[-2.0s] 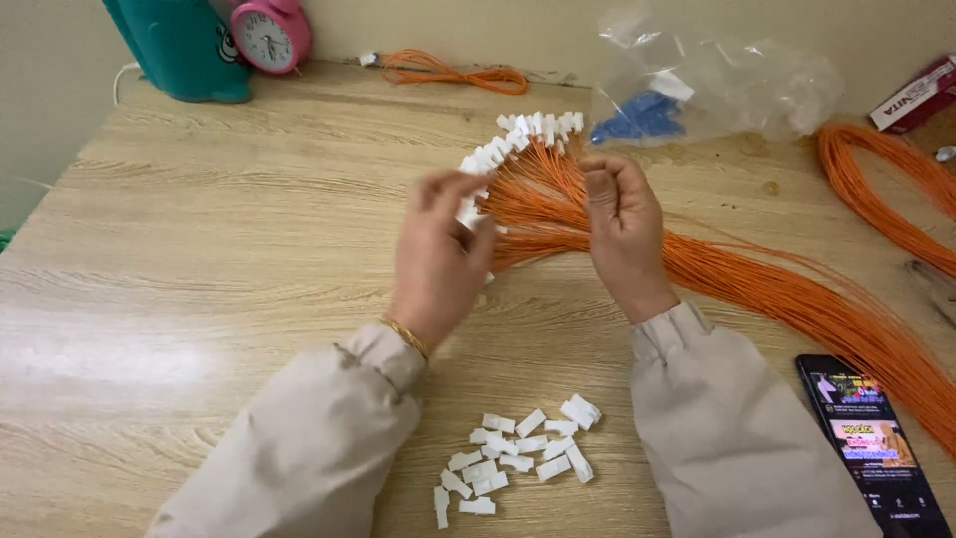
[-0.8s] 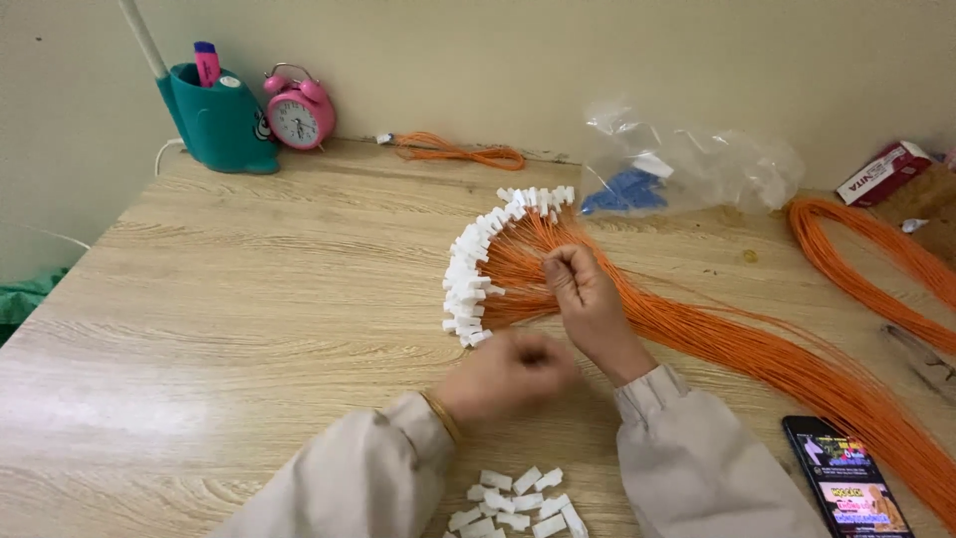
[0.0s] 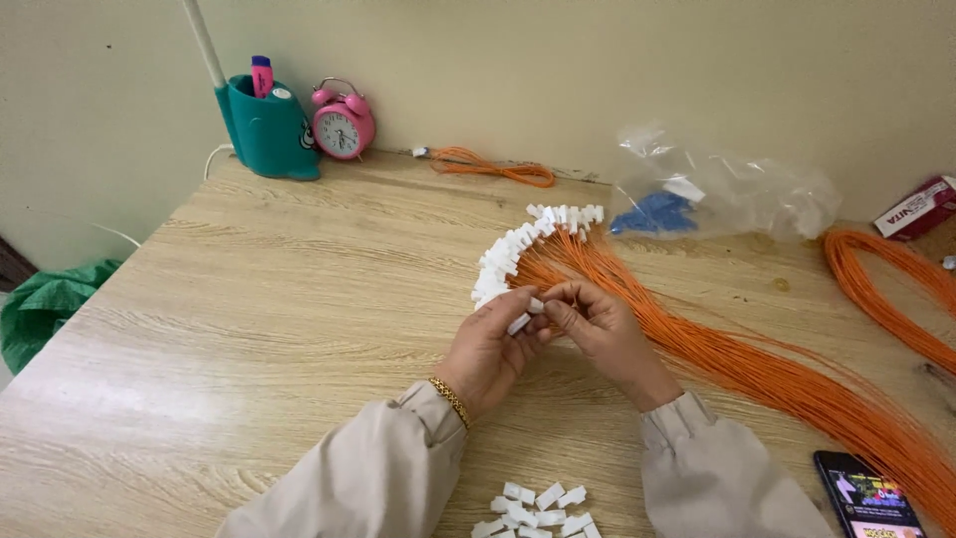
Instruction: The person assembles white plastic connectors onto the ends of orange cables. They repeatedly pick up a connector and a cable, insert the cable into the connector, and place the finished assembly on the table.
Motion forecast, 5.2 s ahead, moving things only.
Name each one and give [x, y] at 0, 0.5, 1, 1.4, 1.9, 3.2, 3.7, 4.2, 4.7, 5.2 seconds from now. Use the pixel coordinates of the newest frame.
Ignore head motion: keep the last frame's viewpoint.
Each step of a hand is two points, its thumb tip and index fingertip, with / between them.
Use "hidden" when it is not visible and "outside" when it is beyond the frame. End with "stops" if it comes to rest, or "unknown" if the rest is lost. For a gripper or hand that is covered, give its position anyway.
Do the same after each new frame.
white plastic connector: [535, 305] [524, 304] [537, 306] [537, 302] [544, 316] [526, 299] [530, 303] [529, 303] [530, 306] [515, 302]
white plastic connector: [518, 323] [518, 289] hidden hidden hidden hidden hidden hidden hidden hidden
left hand: [527, 295]/[538, 290] [507, 278]/[515, 271] [530, 294]/[532, 287] [527, 290]/[532, 290] [541, 299]/[544, 300] [516, 277]/[517, 303] [521, 286]/[516, 309] [519, 287]/[514, 310] [524, 285]/[519, 309] [492, 278]/[487, 263]
right hand: [545, 302]/[539, 299] [558, 288]/[549, 293] [556, 292]/[548, 288] [553, 292]/[548, 287] [556, 296]/[553, 294] [549, 304]/[549, 299] [547, 307]/[544, 302] [552, 304]/[546, 310] [543, 307]/[541, 312] [574, 279]/[562, 260]

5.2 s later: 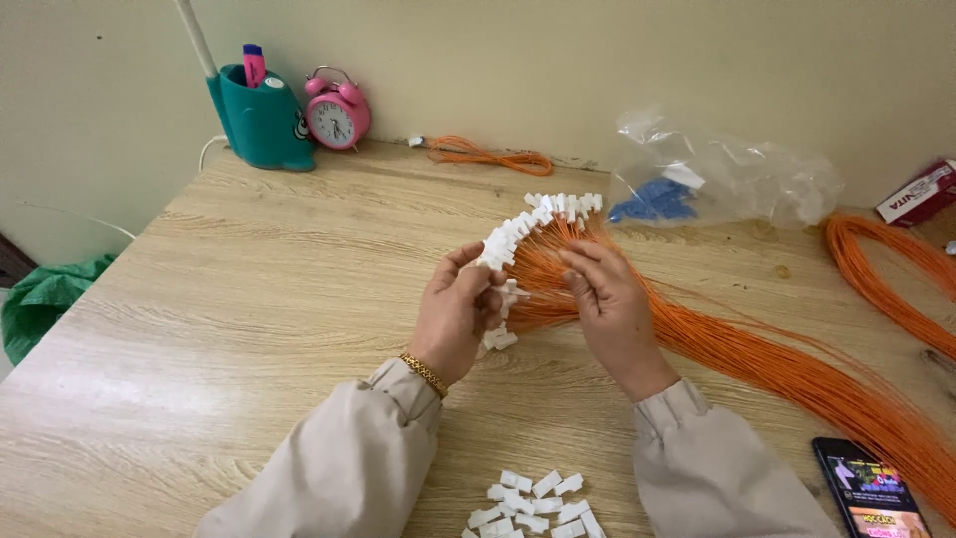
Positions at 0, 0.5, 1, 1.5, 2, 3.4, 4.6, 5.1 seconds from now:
white plastic connector: hidden [516, 275] [517, 279] [518, 284] [518, 289] [520, 291] [520, 294] [527, 294]
thin orange cable: hidden [555, 279] [539, 279] [533, 288] [539, 287] [539, 294] stops
left hand: [488, 266]/[484, 252] [511, 283]/[518, 265] [528, 290]/[534, 280] [521, 287]/[527, 286] [519, 289]/[530, 272] [523, 295]/[519, 265] [521, 291]/[520, 271] [524, 294]/[528, 276]
right hand: [571, 266]/[559, 247] [572, 278]/[568, 272] [549, 280]/[542, 271] [538, 287]/[528, 280] [546, 288]/[540, 282] [539, 285]/[541, 292] stops

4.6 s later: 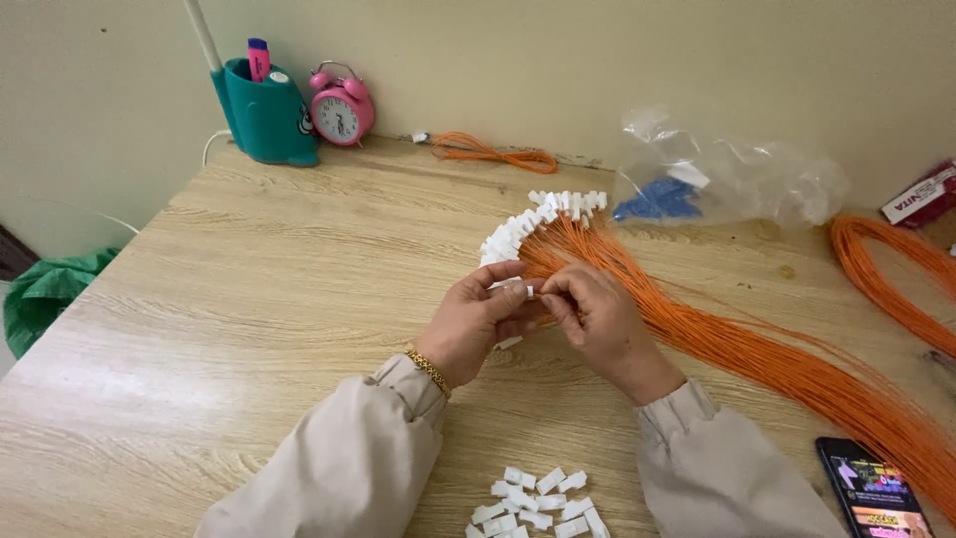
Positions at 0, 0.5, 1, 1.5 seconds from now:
left hand: [525, 288]/[524, 269] [528, 291]/[532, 273] [493, 274]/[496, 248] [461, 257]/[465, 236]
right hand: [549, 290]/[545, 297] [546, 288]/[545, 296] [561, 286]/[551, 273] [596, 505]/[581, 397]

